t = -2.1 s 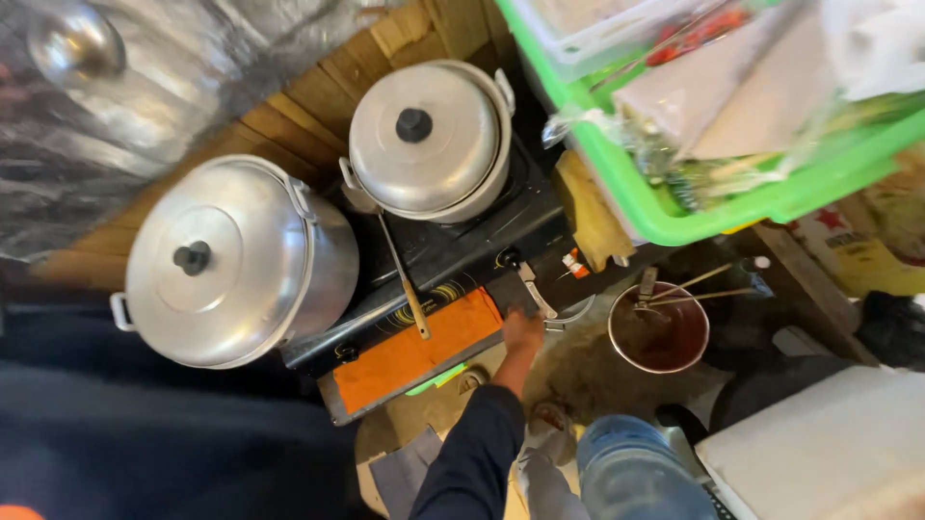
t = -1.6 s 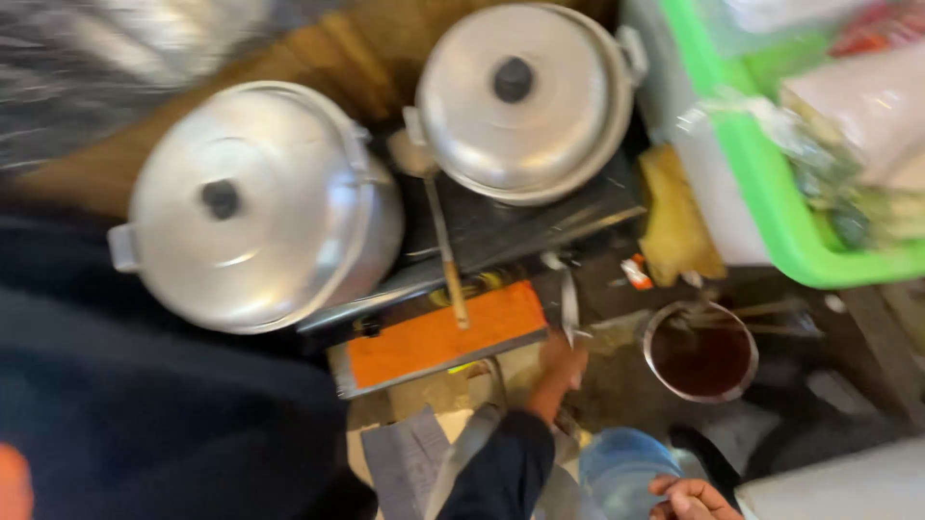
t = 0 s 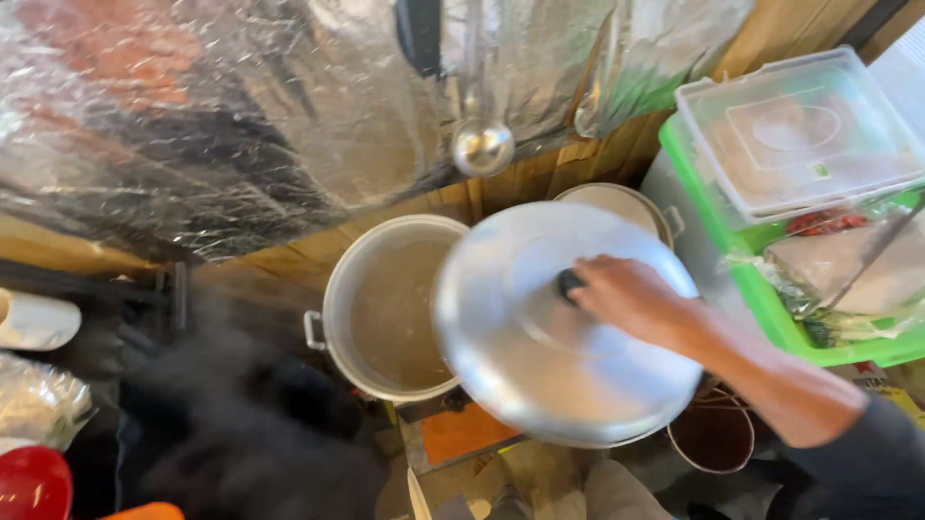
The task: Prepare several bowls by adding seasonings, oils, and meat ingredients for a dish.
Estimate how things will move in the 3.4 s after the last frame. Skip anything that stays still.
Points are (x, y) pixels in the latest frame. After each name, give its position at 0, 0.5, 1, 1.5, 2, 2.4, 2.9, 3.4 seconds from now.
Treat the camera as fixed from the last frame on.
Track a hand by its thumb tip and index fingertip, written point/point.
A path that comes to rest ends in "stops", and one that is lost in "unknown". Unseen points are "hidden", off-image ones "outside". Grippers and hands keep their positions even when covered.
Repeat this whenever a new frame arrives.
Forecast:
kitchen knife: hidden hidden (476, 452) (454, 402) (460, 391) (473, 390) (403, 419) (397, 370)
handful of meatballs: hidden hidden hidden (517, 421) (534, 435) (540, 439) (459, 337) (452, 338)

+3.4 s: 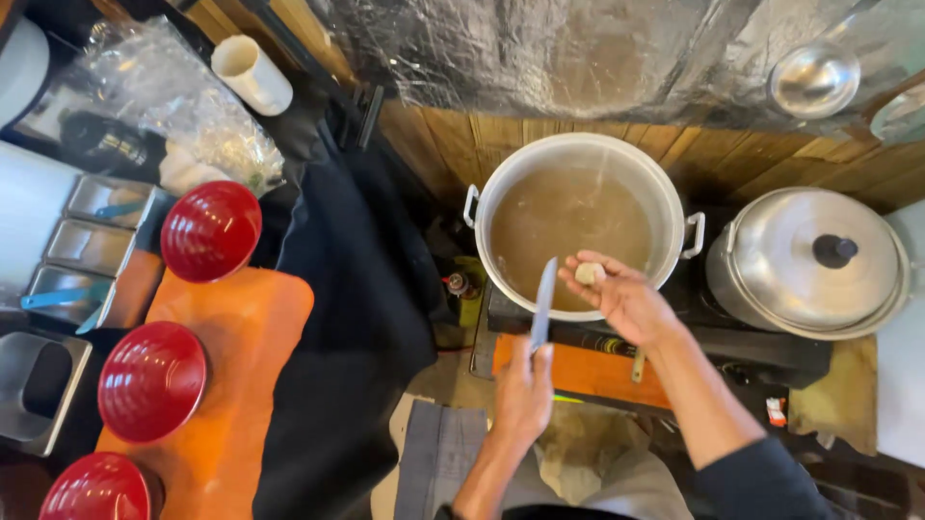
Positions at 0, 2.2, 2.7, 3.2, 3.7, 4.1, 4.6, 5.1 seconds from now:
kitchen knife: (542, 308) hidden (506, 480) (525, 481) (529, 476) (549, 488) (569, 495) (552, 493)
right hand: (597, 273)/(580, 259) outside outside outside outside outside outside outside

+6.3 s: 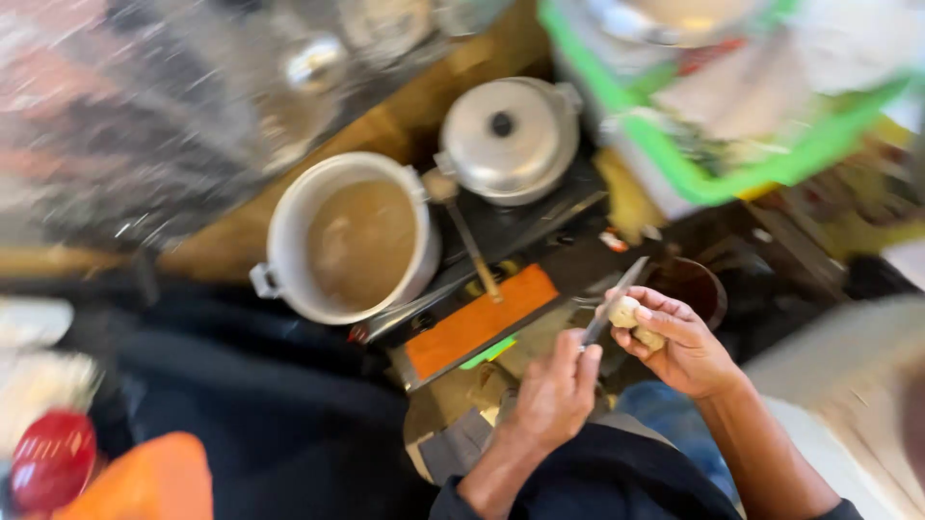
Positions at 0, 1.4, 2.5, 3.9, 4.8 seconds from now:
kitchen knife: (613, 300) (438, 284) (463, 186) (494, 434) outside
handful of meatballs: (633, 319) (424, 177) (479, 199) hidden hidden
left hand: (589, 350)/(580, 339) (445, 301)/(448, 315) (473, 211)/(469, 221) (472, 464)/(479, 445) outside
right hand: (650, 314)/(621, 297) (421, 169)/(443, 183) (477, 190)/(468, 200) (617, 514)/(621, 512) outside

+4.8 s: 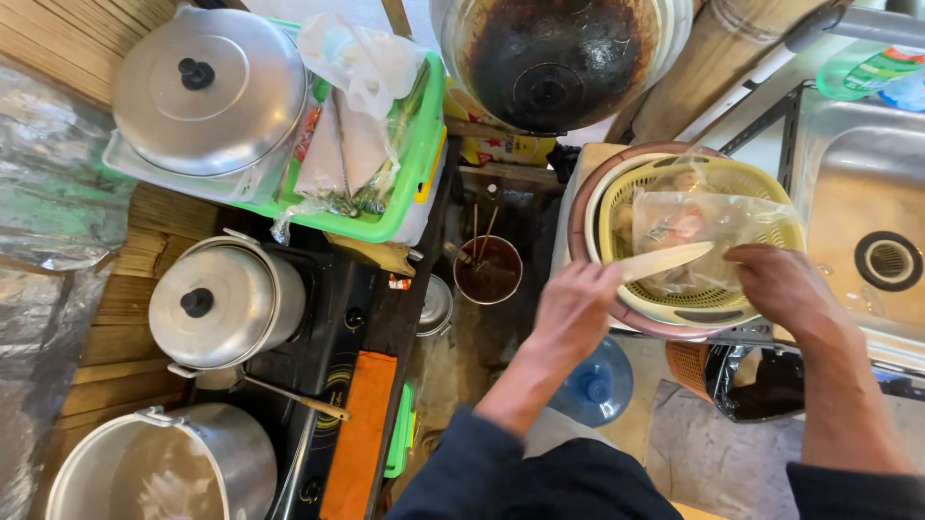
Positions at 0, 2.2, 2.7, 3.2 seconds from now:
black stove knob: (354, 318) (354, 318) (322, 171) (295, 167)
right hand: (740, 269)/(728, 256) (399, 188)/(397, 201) (400, 204)/(400, 207) (376, 202)/(382, 206)

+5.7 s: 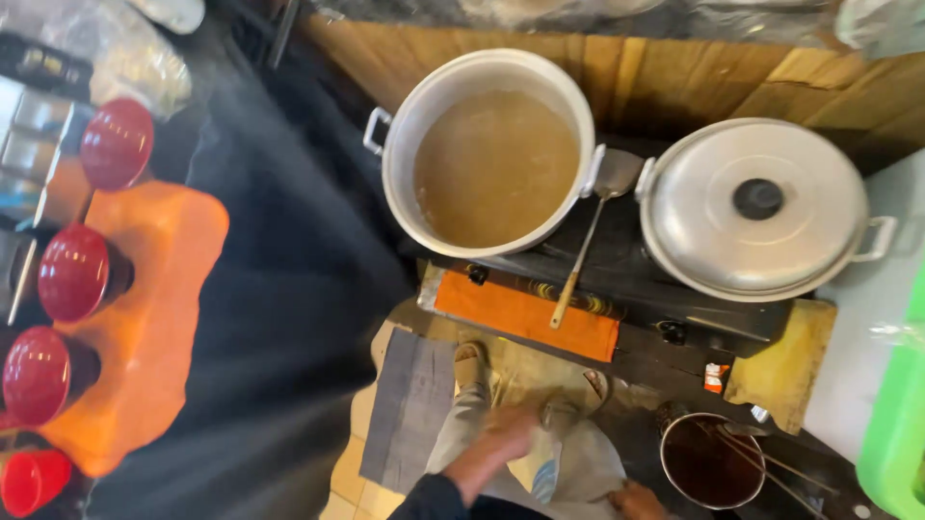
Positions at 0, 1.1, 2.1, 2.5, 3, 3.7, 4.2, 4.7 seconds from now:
small orange-red bowl: (33, 480) (33, 480) (33, 480) (33, 480) (33, 480) outside outside outside
left hand: (535, 433)/(538, 417) (404, 483)/(403, 487) outside outside outside outside outside outside
right hand: (612, 499)/(616, 472) (479, 380)/(469, 376) outside outside outside/(109, 506) outside outside outside

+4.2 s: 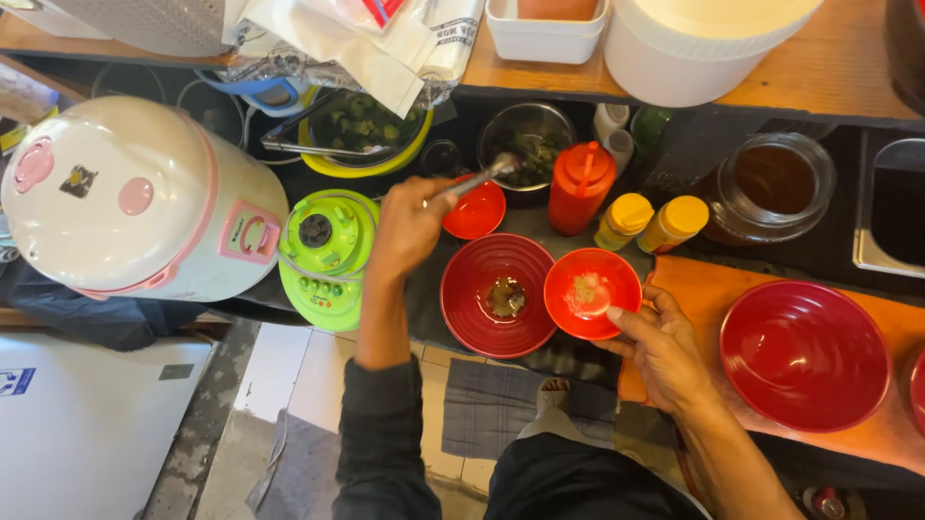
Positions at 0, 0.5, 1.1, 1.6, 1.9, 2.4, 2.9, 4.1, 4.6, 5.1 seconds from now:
small orange-red bowl: (593, 293) (611, 293) (629, 302) (628, 299) (623, 295) (619, 299) (664, 328) outside outside outside
small metal tongs: (474, 181) (545, 279) (481, 198) (487, 139) (493, 199) (515, 253) (527, 187) hidden hidden hidden
blue measuring spoon: hidden hidden hidden hidden hidden hidden hidden outside outside (663, 180)
left hand: (453, 197)/(455, 188) (501, 306)/(509, 275) (462, 227)/(456, 198) (471, 148)/(463, 148) (446, 214)/(450, 196) (465, 268)/(470, 243) (495, 172)/(475, 146) outside outside (722, 196)/(727, 183)
right hand: (615, 308)/(623, 285) (638, 308)/(636, 285) (652, 315)/(651, 293) (648, 313)/(651, 291) (641, 310)/(640, 289) (642, 313)/(638, 291) (685, 346)/(679, 321) outside outside outside

